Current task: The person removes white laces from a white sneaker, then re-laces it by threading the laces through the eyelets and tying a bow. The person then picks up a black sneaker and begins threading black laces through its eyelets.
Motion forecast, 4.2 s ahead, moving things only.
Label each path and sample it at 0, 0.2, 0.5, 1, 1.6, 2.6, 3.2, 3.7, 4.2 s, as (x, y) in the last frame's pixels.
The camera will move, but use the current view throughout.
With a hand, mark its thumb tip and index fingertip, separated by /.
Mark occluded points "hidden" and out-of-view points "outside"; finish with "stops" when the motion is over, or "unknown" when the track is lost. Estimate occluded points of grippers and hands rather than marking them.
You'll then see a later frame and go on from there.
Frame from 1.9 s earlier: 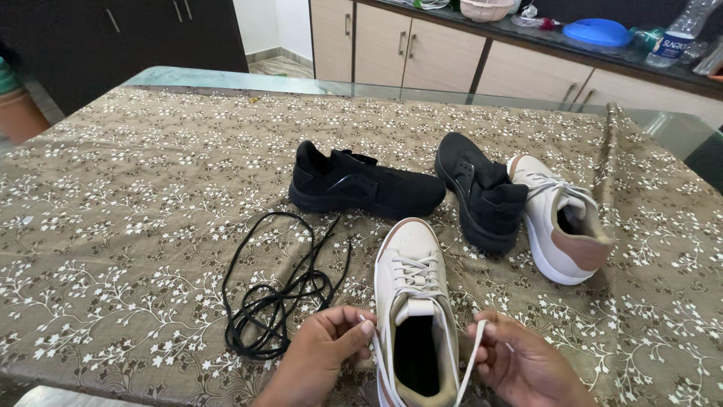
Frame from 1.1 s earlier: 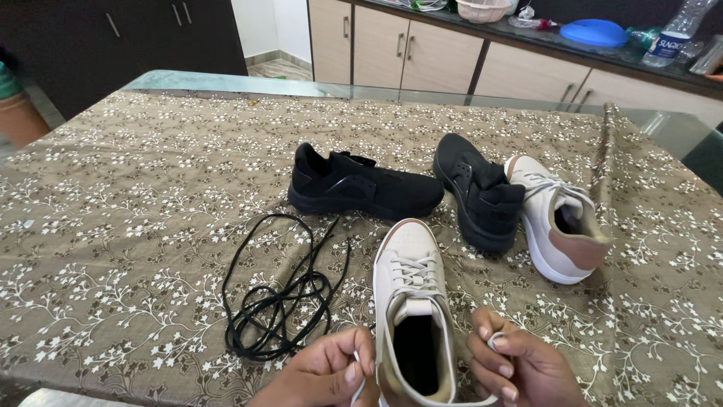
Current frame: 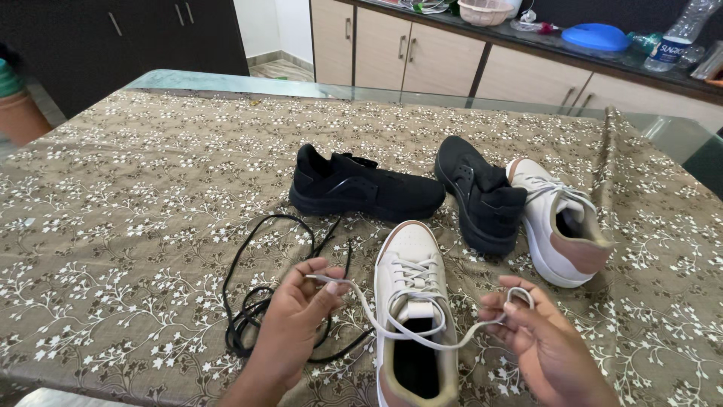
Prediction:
left hand: (332, 283)/(329, 263) (350, 298)/(333, 265) (387, 310)/(378, 308) (399, 313)/(387, 314) (374, 291)/(372, 285) (352, 334)/(349, 348) (274, 242)/(294, 261) (340, 249)/(353, 253) (376, 240)/(398, 220)
right hand: (515, 306)/(503, 284) (490, 314)/(484, 292) (458, 318)/(459, 318) (424, 320)/(455, 348) (459, 319)/(468, 337) (504, 325)/(491, 320) (553, 282)/(530, 295) (534, 254)/(516, 277) (525, 262)/(500, 268)

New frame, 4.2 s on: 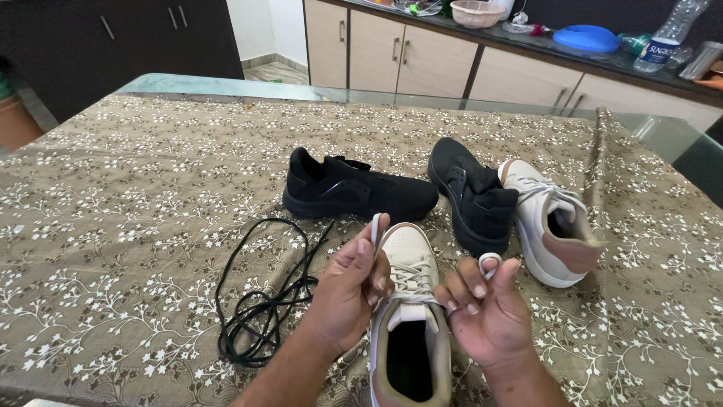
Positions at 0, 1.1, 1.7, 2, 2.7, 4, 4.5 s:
white shoelace: (410, 295) (412, 292) (422, 282) (421, 279) (422, 286) (409, 292) (408, 287)
left hand: (366, 243)/(389, 223) (401, 247)/(412, 246) (422, 280)/(428, 253) (422, 271)/(418, 269) (422, 268)/(414, 270) (382, 263)/(380, 275) (378, 277)/(379, 287)
right hand: (516, 263)/(491, 270) (466, 255)/(446, 247) (436, 270)/(432, 265) (434, 275)/(426, 273) (425, 293)/(417, 274) (458, 351)/(457, 342) (473, 318)/(464, 313)

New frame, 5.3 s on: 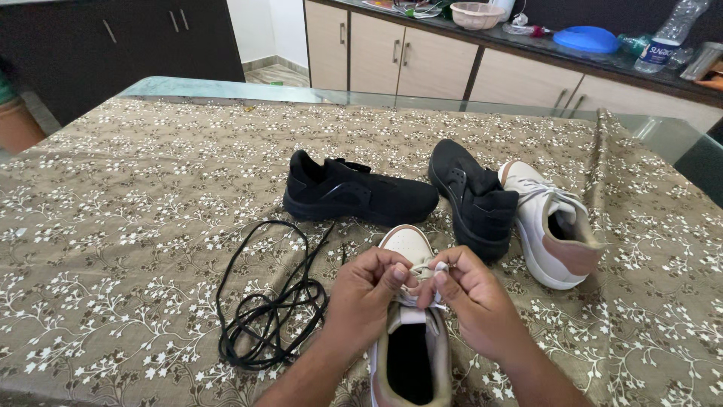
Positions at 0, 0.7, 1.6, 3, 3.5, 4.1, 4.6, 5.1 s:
left hand: (403, 267)/(410, 268) (422, 276)/(421, 257) (416, 271)/(409, 276) (402, 261)/(396, 259) (405, 264)/(403, 254) (382, 263)/(371, 252) (381, 266)/(368, 258) (373, 267)/(374, 249)
right hand: (440, 274)/(431, 272) (420, 269)/(409, 272) (430, 272)/(424, 275) (414, 292)/(410, 290) (415, 295)/(415, 281) (425, 321)/(424, 312) (458, 341)/(460, 341) (478, 321)/(461, 273)

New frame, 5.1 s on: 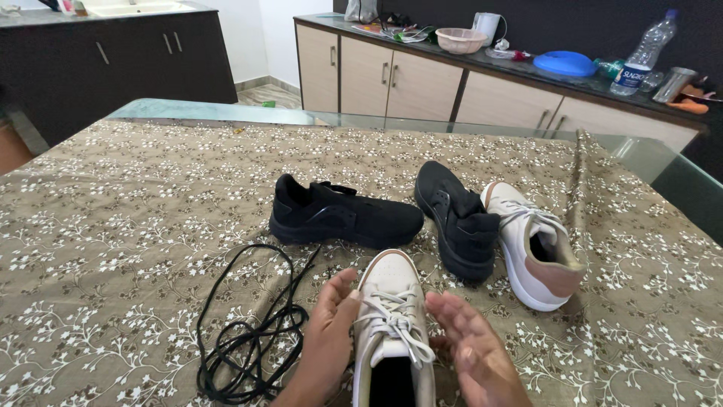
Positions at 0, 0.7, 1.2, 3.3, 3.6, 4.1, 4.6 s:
white sneaker with tan heel: (392, 337) (394, 334) (404, 334) (602, 329) (615, 319) stops
black sneaker: (456, 219) (456, 219) (456, 219) (456, 219) (456, 219) (481, 205) (496, 211)
left hand: (356, 296)/(358, 276) (373, 328)/(362, 299) (396, 334)/(375, 304) (367, 334)/(348, 290) (369, 333)/(351, 289) (379, 341)/(359, 292) (392, 345)/(371, 294)
right hand: (461, 352)/(445, 300) (440, 332)/(424, 305) (462, 332)/(430, 301) (577, 308)/(624, 266) (463, 272)/(500, 238) (474, 258)/(522, 231) (493, 238)/(526, 224)

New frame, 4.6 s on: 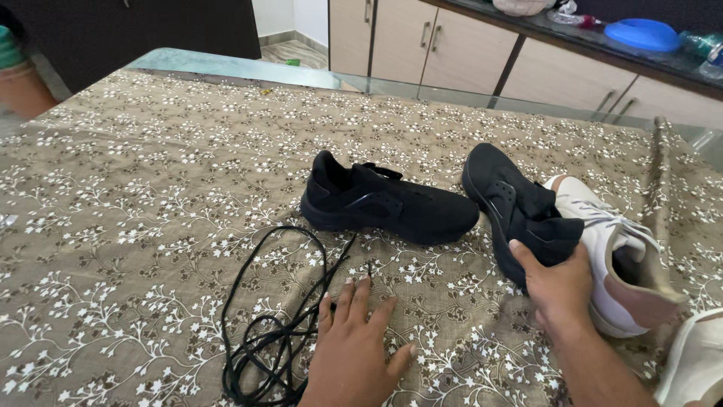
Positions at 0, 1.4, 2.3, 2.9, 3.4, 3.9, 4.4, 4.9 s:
black sneaker: (521, 215) (458, 316) (422, 313) (421, 308) (412, 307) (416, 304) (422, 305) (422, 304)
left hand: (412, 348)/(390, 295) (382, 339)/(362, 289) (384, 337)/(363, 281) (390, 321)/(377, 283) (411, 330)/(397, 306) (377, 308)/(384, 292) (395, 317)/(395, 292) (394, 318)/(390, 297)
right hand: (516, 243)/(550, 230) (484, 372)/(516, 345) (474, 307)/(438, 282) (473, 320)/(439, 300) (449, 350)/(433, 322) (456, 313)/(453, 304) (450, 335)/(434, 301) (494, 282)/(446, 276)

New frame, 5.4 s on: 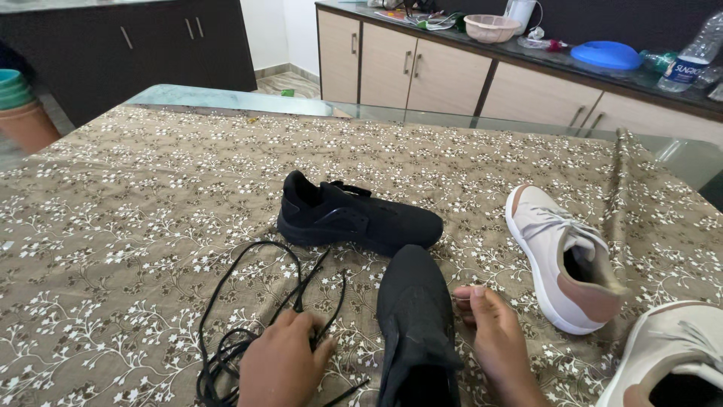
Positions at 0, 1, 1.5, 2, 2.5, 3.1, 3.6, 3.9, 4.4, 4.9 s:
black shoelace: (249, 330) (271, 330) (363, 276) (379, 297) (383, 302) (392, 284) (400, 273) (399, 289) (400, 278) (400, 291)
left hand: (330, 342)/(313, 329) (429, 307)/(432, 297) (366, 274)/(358, 272) (382, 295)/(377, 287) (384, 299)/(380, 290) (344, 264)/(334, 264) (339, 264)/(329, 262) (331, 258)/(323, 261) (336, 262)/(328, 265) (337, 263)/(329, 263)
right hand: (480, 288)/(455, 296) (544, 318)/(457, 297) (588, 277)/(537, 275) (458, 307)/(466, 301) (467, 302)/(469, 304) (518, 283)/(512, 284) (532, 284)/(510, 289) (555, 268)/(535, 276) (498, 289)/(482, 287) (509, 284)/(502, 295)

